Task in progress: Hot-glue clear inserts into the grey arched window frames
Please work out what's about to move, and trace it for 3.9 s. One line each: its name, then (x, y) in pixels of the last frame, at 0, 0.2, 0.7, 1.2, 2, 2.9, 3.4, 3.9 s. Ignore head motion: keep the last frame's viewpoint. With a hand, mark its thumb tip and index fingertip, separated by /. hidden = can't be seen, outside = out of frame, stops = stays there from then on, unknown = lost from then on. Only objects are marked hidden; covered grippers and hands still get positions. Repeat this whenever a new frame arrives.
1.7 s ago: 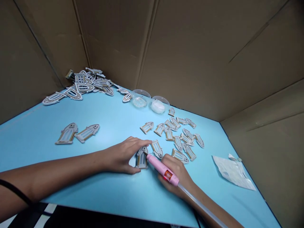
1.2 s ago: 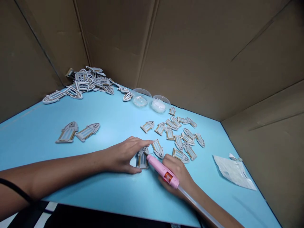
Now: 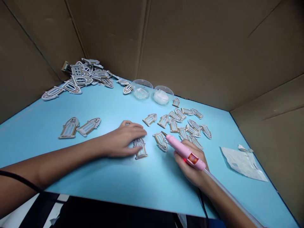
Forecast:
pink hot glue gun: (187, 154) (190, 151) (187, 151) (178, 157) (172, 164) (190, 152) (192, 151) (191, 147)
left hand: (139, 143)/(144, 137) (130, 124)/(134, 124) (134, 152)/(145, 136) (135, 157)/(143, 135) (146, 167)/(153, 144) (141, 172)/(150, 144) (136, 121)/(138, 122) (140, 145)/(143, 138)
right hand: (177, 151)/(181, 159) (179, 149)/(183, 157) (177, 148)/(182, 157) (170, 154)/(173, 161) (166, 161)/(175, 168) (178, 149)/(182, 157) (180, 148)/(185, 157) (178, 146)/(180, 151)

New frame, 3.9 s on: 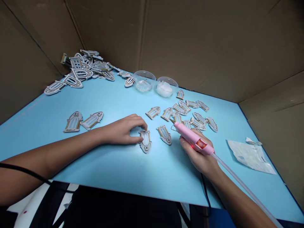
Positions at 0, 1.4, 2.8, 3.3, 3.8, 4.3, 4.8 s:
pink hot glue gun: (195, 139) (198, 139) (175, 155) (174, 158) (174, 157) (194, 137) (197, 136)
grey arched window frame: (145, 141) (155, 129) stops
grey arched window frame: (92, 120) (107, 134) (147, 143) (147, 144) (148, 143) (143, 148) (142, 148)
left hand: (143, 138)/(145, 131) (106, 145)/(116, 128) (144, 156)/(152, 129) (147, 159)/(153, 131) (147, 159)/(152, 130) (144, 166)/(151, 140) (134, 147)/(151, 139)
right hand: (182, 138)/(184, 143) (183, 138)/(185, 142) (169, 155)/(173, 159) (169, 156)/(175, 162) (171, 156)/(175, 161) (179, 138)/(184, 145) (181, 137)/(182, 140)

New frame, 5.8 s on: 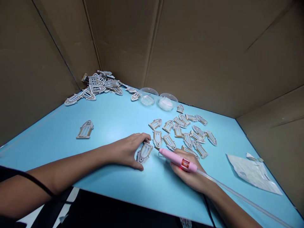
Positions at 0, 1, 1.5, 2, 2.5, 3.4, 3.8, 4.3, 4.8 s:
pink hot glue gun: (180, 161) (175, 168) (185, 160) (198, 152) (197, 154) (194, 153) (194, 153) (189, 153) (174, 166)
grey arched window frame: (144, 152) (149, 157) (146, 153) (165, 153) stops
grey arched window frame: (85, 130) (85, 130) (85, 130) (85, 130) (85, 130) (85, 130) (85, 130) (142, 145) (150, 153)
left hand: (141, 171)/(150, 144) (151, 176)/(156, 147) (148, 174)/(153, 142) (135, 132)/(126, 135) (137, 148)/(141, 135) (133, 115)/(130, 123) (126, 120)/(113, 124) (138, 158)/(144, 130) (145, 164)/(154, 140)
right hand: (172, 162)/(179, 168) (172, 169)/(178, 173) (177, 160)/(184, 168) (183, 152)/(190, 159) (182, 151)/(185, 156) (182, 151)/(187, 159) (181, 151)/(189, 160) (178, 154)/(186, 161) (169, 168)/(172, 170)

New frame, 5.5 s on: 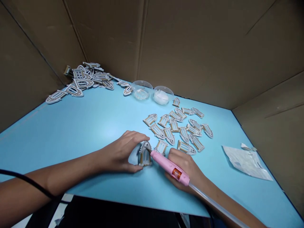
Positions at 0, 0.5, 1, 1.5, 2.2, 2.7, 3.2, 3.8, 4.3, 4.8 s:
pink hot glue gun: (171, 168) (172, 168) (185, 150) (185, 149) (186, 151) (186, 151) (188, 150) (186, 150) (185, 152) (171, 164)
grey arched window frame: (145, 154) (145, 153) (141, 153) (141, 152) (138, 147) (138, 147) (138, 147) (138, 147) (138, 145) (145, 152)
left hand: (142, 167)/(149, 141) (143, 166)/(148, 142) (138, 171)/(146, 149) (130, 154)/(148, 142) (132, 155)/(138, 145) (135, 140)/(136, 145) (126, 120)/(122, 126) (135, 163)/(141, 141) (133, 160)/(142, 129) (146, 164)/(149, 140)
right hand: (165, 165)/(174, 172) (165, 165)/(174, 172) (178, 149)/(183, 158) (178, 148)/(184, 157) (176, 150)/(182, 159) (176, 149)/(181, 159) (178, 149)/(182, 158) (177, 148)/(182, 157) (176, 150)/(181, 159) (164, 162)/(163, 164)

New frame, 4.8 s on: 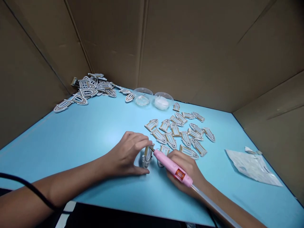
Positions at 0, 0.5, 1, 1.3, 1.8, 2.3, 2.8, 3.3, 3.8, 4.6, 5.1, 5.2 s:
pink hot glue gun: (174, 168) (177, 173) (178, 173) (179, 173) (178, 173) (185, 158) (194, 153) (270, 157) (268, 169) (266, 171) stops
grey arched window frame: (164, 151) (164, 151) (164, 151) (164, 151) (164, 151) (164, 151) (164, 151) (164, 151) (164, 151) (169, 157) (152, 150) (152, 150)
grey arched window frame: (147, 156) (148, 157) (149, 157) (149, 157) (148, 157) (143, 154) (143, 154) (143, 154) (142, 150) (168, 153) (152, 148) (152, 148)
left hand: (149, 169)/(151, 144) (149, 178)/(148, 145) (148, 178)/(148, 147) (148, 179)/(147, 148) (148, 179)/(145, 149) (143, 172)/(146, 145) (127, 123)/(127, 125) (140, 148)/(133, 138) (140, 157)/(144, 135) (167, 159)/(168, 138) (146, 154)/(151, 136) (147, 157)/(150, 137)
right hand: (167, 167)/(166, 169) (169, 167)/(174, 176) (170, 168)/(176, 176) (169, 168)/(177, 176) (170, 168)/(177, 176) (176, 156)/(183, 165) (181, 151)/(186, 159) (251, 157)/(253, 161) (252, 174)/(265, 177) (196, 144)/(198, 137) (199, 148)/(196, 140) (194, 148)/(190, 144)

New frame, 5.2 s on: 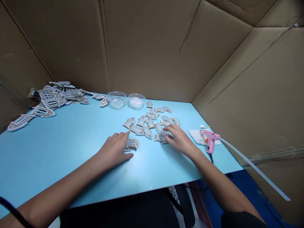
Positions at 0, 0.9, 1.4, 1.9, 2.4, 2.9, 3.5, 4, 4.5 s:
grey arched window frame: (132, 145) (125, 141) (125, 144) (138, 131) (136, 132) (134, 133) (131, 126) (128, 123) (125, 120)
grey arched window frame: (132, 143) (125, 139) (125, 143) (138, 129) (136, 131) (135, 132) (131, 124) (128, 121) (125, 118)
grey arched window frame: (161, 138) (161, 138) (162, 138) (170, 130) hidden hidden hidden hidden hidden
left hand: (130, 152)/(130, 135) (123, 144)/(127, 138) (121, 147)/(123, 145) (133, 132)/(137, 129) (130, 133)/(133, 132) (128, 134)/(130, 133) (126, 128)/(127, 127) unknown
right hand: (165, 134)/(162, 132) (230, 204)/(237, 213) (159, 142)/(162, 137) (168, 132)/(172, 132) (163, 130)/(165, 127) (148, 126)/(149, 129) (149, 121)/(149, 124) (150, 137)/(151, 140) (150, 141)/(148, 135)

